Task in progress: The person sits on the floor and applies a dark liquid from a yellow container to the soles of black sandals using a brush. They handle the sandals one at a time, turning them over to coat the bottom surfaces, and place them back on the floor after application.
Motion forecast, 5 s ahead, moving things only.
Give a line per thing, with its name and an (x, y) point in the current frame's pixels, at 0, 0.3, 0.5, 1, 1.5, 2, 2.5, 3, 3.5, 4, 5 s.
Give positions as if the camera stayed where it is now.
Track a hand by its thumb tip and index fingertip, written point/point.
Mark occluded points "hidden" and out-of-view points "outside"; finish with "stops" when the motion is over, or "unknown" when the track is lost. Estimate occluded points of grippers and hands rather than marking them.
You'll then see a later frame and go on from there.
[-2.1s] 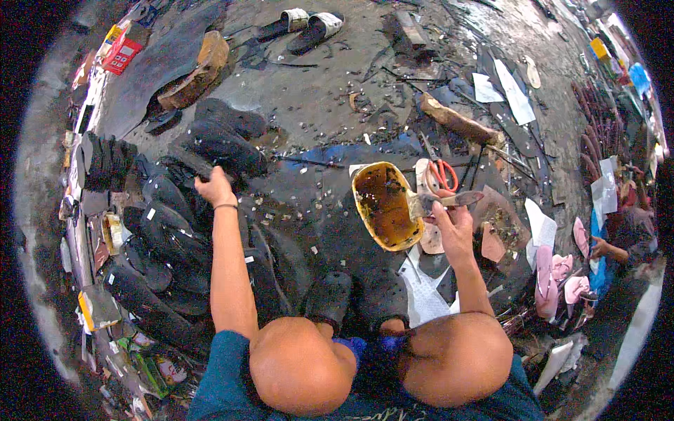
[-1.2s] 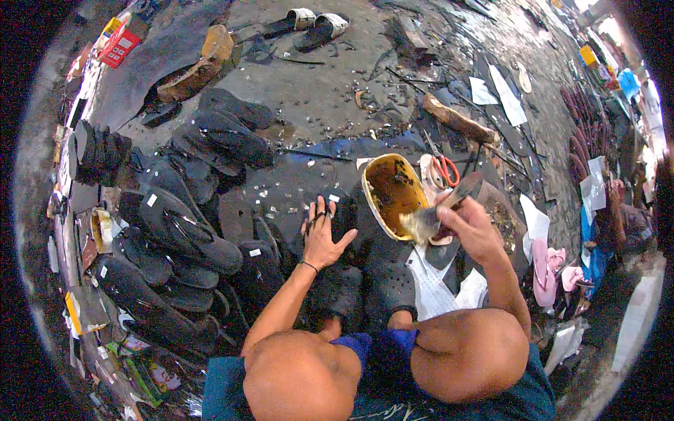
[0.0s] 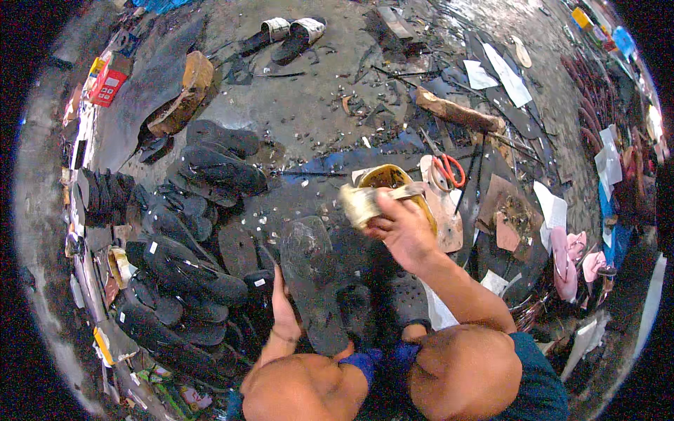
wooden-handled glue brush: (381, 198) (354, 203) (362, 192) (363, 193) (369, 229) (397, 167) (451, 231) (386, 200) (355, 202) (381, 186) (350, 201)
black flip-flop sandal: (314, 282) (291, 238) (285, 208) (286, 202) (303, 190) (320, 82) stops
black flip-flop sandal: hidden hidden hidden hidden hidden (213, 289) (299, 250) (314, 247) (319, 243) (307, 282) (272, 205)
left hand: (277, 258)/(313, 247) (261, 233)/(309, 217) (241, 202)/(293, 186) (241, 199)/(286, 186) (289, 220)/(299, 208) (213, 301)/(210, 275) (328, 293)/(310, 267) (300, 213)/(307, 199) (291, 231)/(311, 220) (281, 276)/(326, 267) (250, 211)/(297, 196)
right hand: (377, 199)/(369, 196) (345, 213)/(346, 204) (335, 219)/(342, 203) (349, 209)/(356, 198) (352, 231)/(353, 229) (383, 174)/(386, 168) (440, 245)/(447, 236) (364, 216)/(370, 196) (334, 212)/(339, 197) (379, 187)/(366, 187) (332, 217)/(337, 202)

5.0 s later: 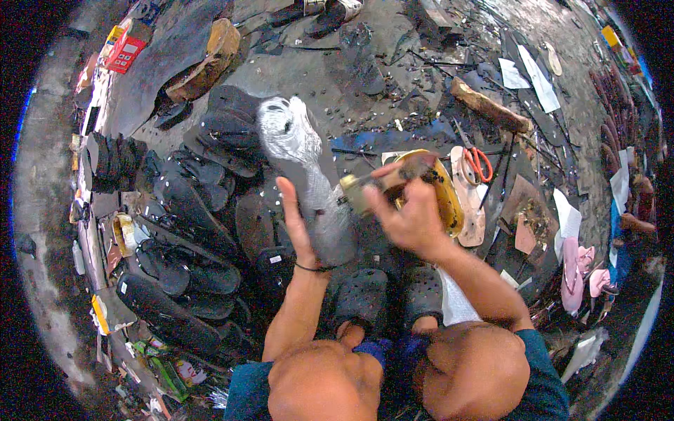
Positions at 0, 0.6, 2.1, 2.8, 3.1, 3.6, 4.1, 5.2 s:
wooden-handled glue brush: (384, 183) (415, 183) (461, 230) (395, 205) (399, 202) (364, 219) (366, 219) (464, 167)
black flip-flop sandal: (305, 179) (380, 140) (406, 53) stops
black flip-flop sandal: hidden hidden (361, 259) (344, 235) (337, 218) (313, 184) (316, 184) (428, 52)
black flip-flop sandal: hidden hidden hidden hidden hidden hidden (240, 136) (268, 149)
left hand: (273, 186)/(324, 174) (312, 213)/(296, 195) (393, 264)/(391, 233) (317, 215)/(340, 203) (307, 204)/(334, 196) (283, 191)/(329, 184) (279, 184)/(326, 171) (258, 164)/(256, 135)
right hand: (364, 198)/(370, 183) (399, 180)/(398, 184) (454, 244)/(458, 231) (369, 213)/(375, 199) (376, 208)/(375, 198) (346, 234)/(349, 215) (355, 225)/(357, 209) (453, 171)/(457, 162)

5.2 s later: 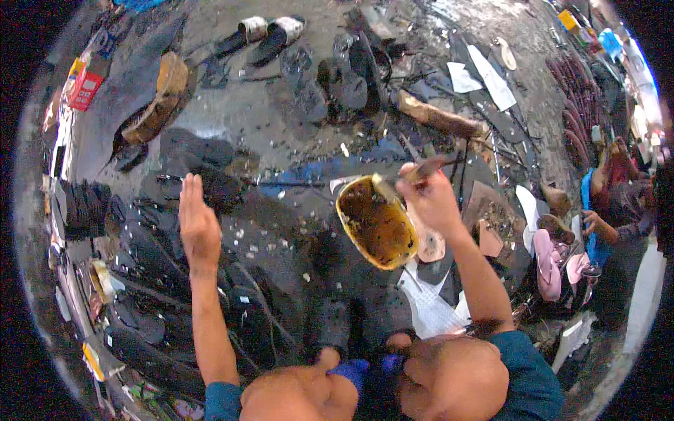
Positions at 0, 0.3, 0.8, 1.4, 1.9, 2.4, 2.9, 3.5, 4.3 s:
wooden-handled glue brush: (413, 178) (412, 221) (395, 249) (316, 231) (325, 241) (314, 245) (317, 247) (377, 219) (428, 244)
black flip-flop sandal: (211, 187) (280, 265) (277, 256) (305, 278) (291, 302) (247, 225) (251, 221) (256, 94) (256, 94)
black flip-flop sandal: hidden (183, 180) (183, 180) (183, 180) (183, 180) (183, 180) (183, 180) (183, 180) (281, 264)
black flip-flop sandal: (198, 146) (198, 146) (198, 146) (198, 146) (198, 146) (198, 146) (198, 146) (177, 148) (183, 143)
left hand: (203, 205)/(196, 177) (296, 333)/(297, 311) (300, 247)/(271, 229) (269, 248)/(295, 234) (254, 262)/(290, 250) (214, 232)/(265, 213) (215, 221)/(266, 214) (211, 146)/(219, 133) (301, 323)/(298, 302)
right hand: (401, 184)/(405, 173) (403, 230)/(408, 218) (387, 261)/(385, 247) (300, 255)/(298, 238) (319, 246)/(311, 232) (299, 258)/(301, 239) (304, 257)/(305, 237) (361, 230)/(363, 217) (419, 260)/(428, 248)

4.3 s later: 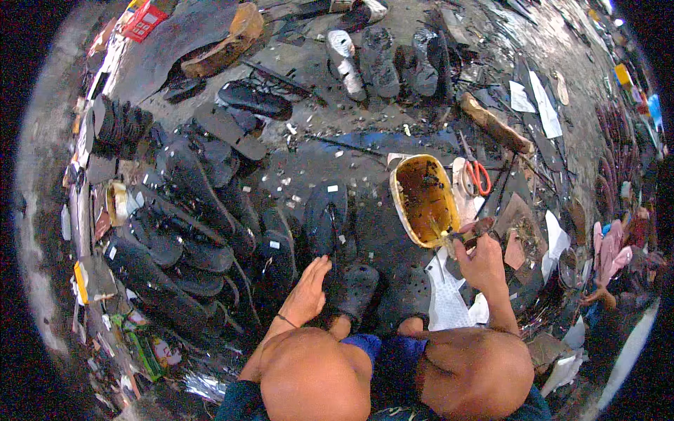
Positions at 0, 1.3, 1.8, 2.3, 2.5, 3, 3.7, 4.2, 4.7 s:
wooden-handled glue brush: (465, 236) (402, 193) (400, 191) (400, 173) (414, 174) (422, 189) (430, 197) (455, 242) (428, 181)
black flip-flop sandal: (326, 221) (344, 204) (338, 215) (348, 162) (328, 160) (399, 125) (487, 83) stops
black flip-flop sandal: (282, 81) (282, 81) (282, 81) (282, 81) (282, 81) (282, 81) (338, 121) (349, 231) (360, 224)
left hand: (324, 287)/(328, 265) (314, 196)/(340, 193) (307, 210)/(353, 214) (310, 163)/(356, 162) (299, 162)/(344, 161) (355, 136)/(366, 133) (267, 174)/(244, 158) (340, 278)/(329, 256) (337, 189)/(355, 184)
right hand: (455, 249)/(464, 240) (374, 195)/(378, 183) (386, 195)/(383, 187) (383, 177)/(384, 167) (385, 186)/(392, 177) (410, 184)/(407, 185) (429, 200)/(434, 194) (449, 254)/(459, 248) (401, 195)/(410, 175)

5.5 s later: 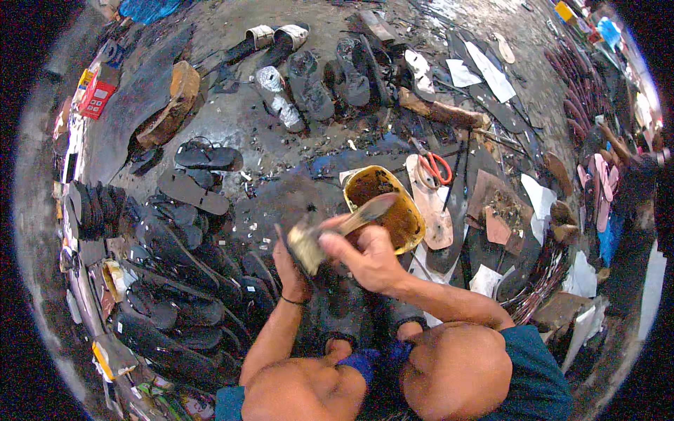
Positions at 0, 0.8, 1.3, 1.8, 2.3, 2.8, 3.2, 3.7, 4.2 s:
wooden-handled glue brush: (342, 228) (304, 268) (326, 228) (420, 209) (415, 229) (413, 237) (371, 204) (333, 208) (355, 213)
black flip-flop sandal: (300, 258) (284, 214) (291, 205) (242, 112) stops
black flip-flop sandal: (209, 157) (209, 157) (209, 157) (206, 155) (257, 199) (333, 254) (336, 263) (322, 265) (314, 288)
left hand: (281, 237)/(309, 229) (261, 207)/(326, 206) (260, 214)/(298, 206) (239, 166)/(226, 147) (290, 287)/(283, 251) (344, 275)/(323, 247) (329, 254)/(327, 232) (278, 238)/(298, 225) (278, 261)/(313, 255)
right hand: (338, 224)/(337, 213) (306, 250)/(306, 237) (314, 242)/(317, 233) (397, 218)/(401, 208) (407, 238)/(417, 228) (401, 257)/(409, 238) (358, 224)/(361, 205) (312, 233)/(315, 218) (343, 210)/(336, 208)

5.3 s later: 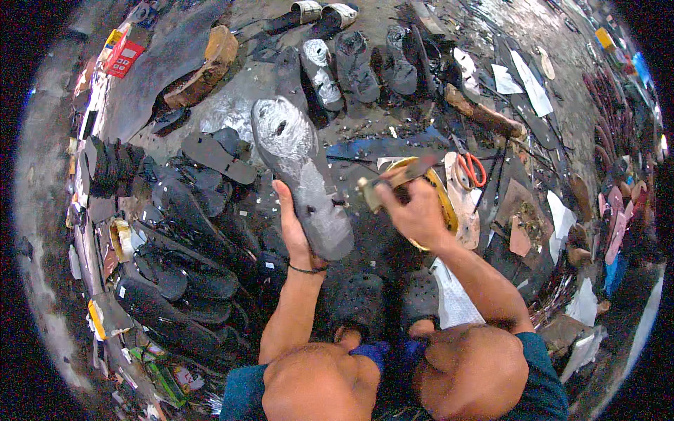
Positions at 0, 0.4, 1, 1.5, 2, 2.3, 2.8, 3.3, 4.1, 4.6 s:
wooden-handled glue brush: (396, 179) (399, 205) (453, 221) (444, 233) (393, 187) (374, 219) (374, 220) (392, 206) (383, 194) (329, 249)
black flip-flop sandal: (301, 177) (262, 106) (258, 89) stops
black flip-flop sandal: (219, 158) (219, 158) (268, 185) (340, 227) (352, 249) (345, 246) (331, 255) (333, 277) (314, 186) (339, 199)
left hand: (272, 183)/(320, 176) (247, 129)/(269, 120) (285, 234)/(267, 217) (361, 248)/(342, 219) (318, 191)/(343, 185) (317, 216)/(340, 208) (311, 217)/(335, 214) (303, 262)/(349, 258) (271, 186)/(322, 181) (309, 192)/(345, 194)
right hand: (379, 188)/(383, 180) (385, 214)/(386, 204) (443, 223)/(452, 219) (432, 250)/(444, 240) (374, 202)/(382, 180) (365, 222)/(366, 203) (376, 214)/(374, 204) (374, 215)/(373, 204) (370, 210)/(374, 199) (333, 250)/(331, 235)

